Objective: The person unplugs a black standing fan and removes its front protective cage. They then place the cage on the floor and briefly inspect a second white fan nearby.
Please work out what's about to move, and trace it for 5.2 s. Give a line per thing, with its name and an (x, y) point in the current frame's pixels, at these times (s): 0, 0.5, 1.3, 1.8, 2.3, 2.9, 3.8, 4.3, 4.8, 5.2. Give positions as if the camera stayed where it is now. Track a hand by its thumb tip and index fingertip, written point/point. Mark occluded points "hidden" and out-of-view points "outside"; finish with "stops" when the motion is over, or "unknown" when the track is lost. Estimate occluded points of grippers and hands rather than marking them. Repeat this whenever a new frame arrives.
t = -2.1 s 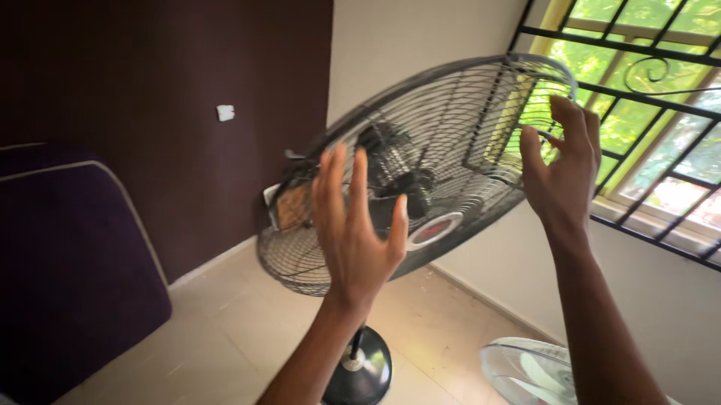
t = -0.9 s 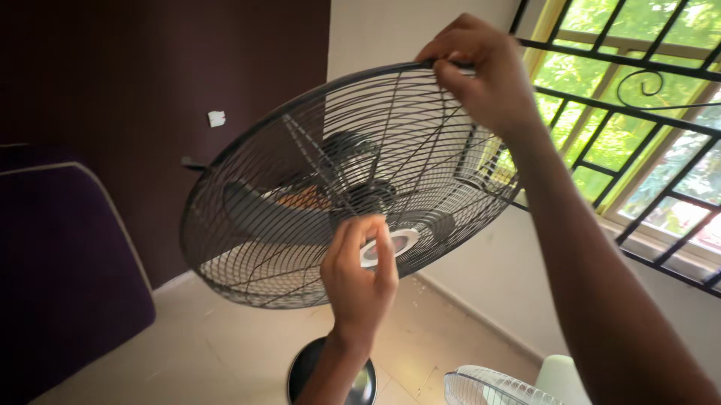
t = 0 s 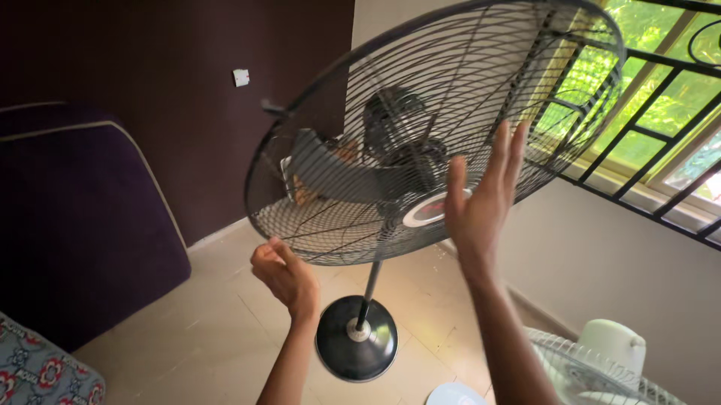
black standing fan: (417, 163) (432, 169) (437, 176) (445, 177) (446, 181) (447, 183) (451, 182) stops
left hand: (279, 238)/(275, 245) (296, 264)/(306, 260) (293, 259)/(295, 256) (296, 259)/(297, 261) (296, 252)/(303, 269) (305, 258)/(301, 275) (309, 259)/(304, 267) (308, 253)/(308, 269) (318, 258)/(315, 266) (301, 255)/(306, 260)
right hand: (457, 157)/(508, 121) (379, 253)/(408, 233) (370, 261)/(407, 243) (376, 270)/(382, 265) (378, 265)/(375, 267) (379, 267)/(375, 264) (380, 266)/(381, 269) stops

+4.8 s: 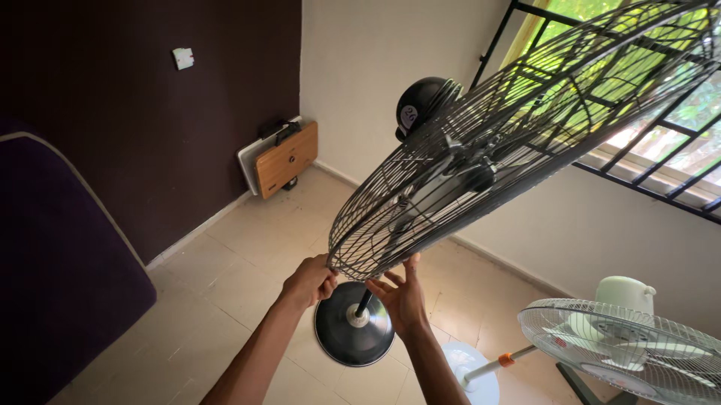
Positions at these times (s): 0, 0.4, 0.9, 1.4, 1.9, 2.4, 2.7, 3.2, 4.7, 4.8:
left hand: (333, 259)/(333, 269) (318, 260)/(323, 263) (325, 268)/(328, 262) (329, 263)/(329, 263) (329, 265)/(327, 260) (327, 259)/(324, 253) (323, 259)/(319, 253) (379, 208)/(336, 177) (321, 256)/(328, 275) (323, 252)/(328, 270)
right hand: (419, 258)/(400, 253) (413, 254)/(398, 256) (419, 255)/(428, 247) (420, 253)/(427, 247) (418, 255)/(440, 244) (481, 202)/(519, 181) (493, 210)/(519, 184) (501, 217)/(513, 188) (430, 252)/(455, 224) (430, 252)/(451, 227)

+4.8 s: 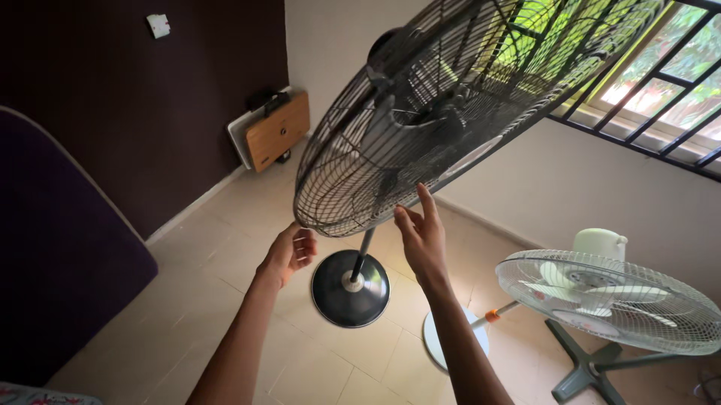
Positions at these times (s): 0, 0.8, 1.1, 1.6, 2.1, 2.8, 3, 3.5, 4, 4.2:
black standing fan: (434, 118) (430, 122) (431, 122) (438, 125) (439, 127) (432, 125) (427, 114) (397, 111) (376, 113) (376, 120)
left hand: (299, 222)/(305, 239) (310, 230)/(304, 235) (310, 231)/(306, 234) (316, 230)/(312, 235) (318, 234)/(325, 233) (320, 226)/(330, 218) (322, 222)/(329, 216) (324, 220)/(337, 211) (310, 219)/(326, 207) (308, 223)/(319, 212)
right hand: (399, 211)/(421, 187) (399, 207)/(425, 186) (399, 205)/(425, 187) (407, 205)/(426, 190) (410, 215)/(399, 210) (399, 209)/(391, 202) (401, 203)/(388, 197) (399, 208)/(380, 206) (450, 195)/(429, 194) (525, 180)/(491, 172)

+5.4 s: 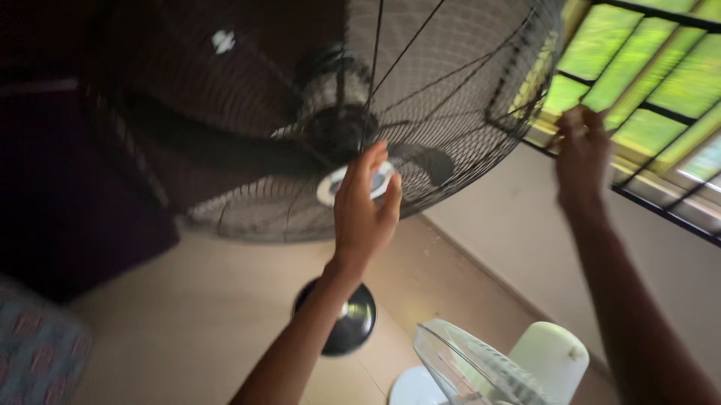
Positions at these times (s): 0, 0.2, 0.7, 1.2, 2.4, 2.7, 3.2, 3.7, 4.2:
black standing fan: (338, 129) (335, 124) (329, 133) (332, 105) (353, 117) (350, 122) (350, 130) (332, 126) (329, 125)
left hand: (398, 174)/(382, 141) (403, 166)/(373, 132) (433, 187)/(411, 151) (456, 123)/(409, 85) (523, 34)/(429, 53) (528, 27)/(426, 54) (516, 32)/(430, 64) (485, 26)/(400, 52) (478, 15)/(402, 42)
right hand: (569, 115)/(566, 112) (553, 72)/(547, 56) (519, 92)/(507, 92) (504, 66)/(493, 78) (489, 68)/(496, 70) (490, 66)/(490, 70) (484, 81)/(482, 81) (474, 91)/(476, 90) (473, 89)/(489, 73)

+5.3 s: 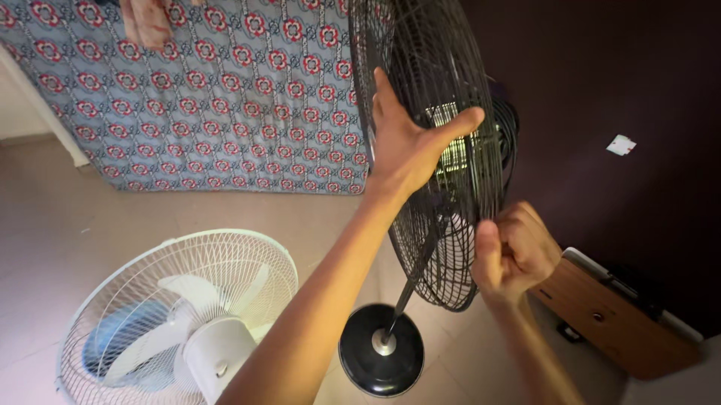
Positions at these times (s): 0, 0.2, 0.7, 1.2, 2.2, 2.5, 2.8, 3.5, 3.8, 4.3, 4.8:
left hand: (479, 120)/(367, 76) (476, 117)/(367, 72) (474, 125)/(366, 84) (406, 236)/(395, 212) (403, 256)/(405, 253) (405, 257)/(412, 254) (406, 260)/(416, 259) (406, 259)/(441, 263) (405, 258)/(438, 270) (385, 176)/(376, 161) (403, 205)/(393, 190)
right hand: (482, 213)/(497, 241) (483, 228)/(497, 247) (475, 320)/(483, 306) (446, 323)/(455, 309) (452, 298)/(444, 309) (452, 296)/(451, 307) (456, 298)/(446, 311) (449, 309)/(434, 309) (453, 303)/(440, 313) (445, 311)/(438, 312) (451, 311)/(444, 308)

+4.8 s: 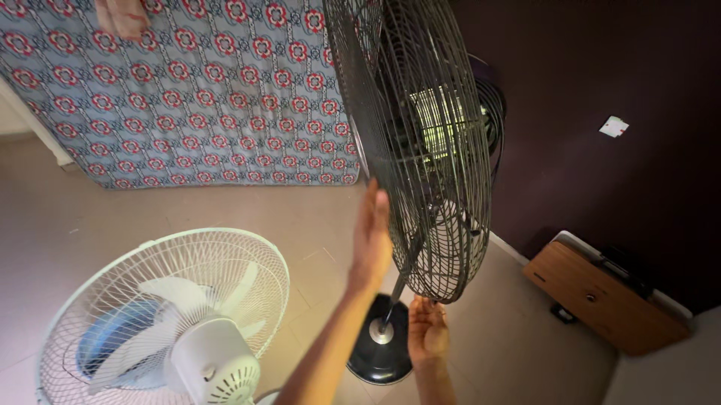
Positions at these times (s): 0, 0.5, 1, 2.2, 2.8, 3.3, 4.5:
black standing fan: (417, 141) (414, 146) (415, 134) (435, 137) (490, 168) (530, 183) (522, 226)
left hand: (381, 198)/(373, 183) (380, 198)/(374, 187) (372, 135)/(369, 132) (288, 162)/(306, 166) (299, 165)/(311, 177) (356, 153)/(383, 182) (426, 238)/(428, 247)
right hand: (440, 301)/(433, 298) (438, 309)/(436, 302) (420, 295)/(435, 282) (444, 291)/(440, 281) (475, 322)/(485, 318) (514, 342)/(513, 320) (469, 299)/(472, 286)

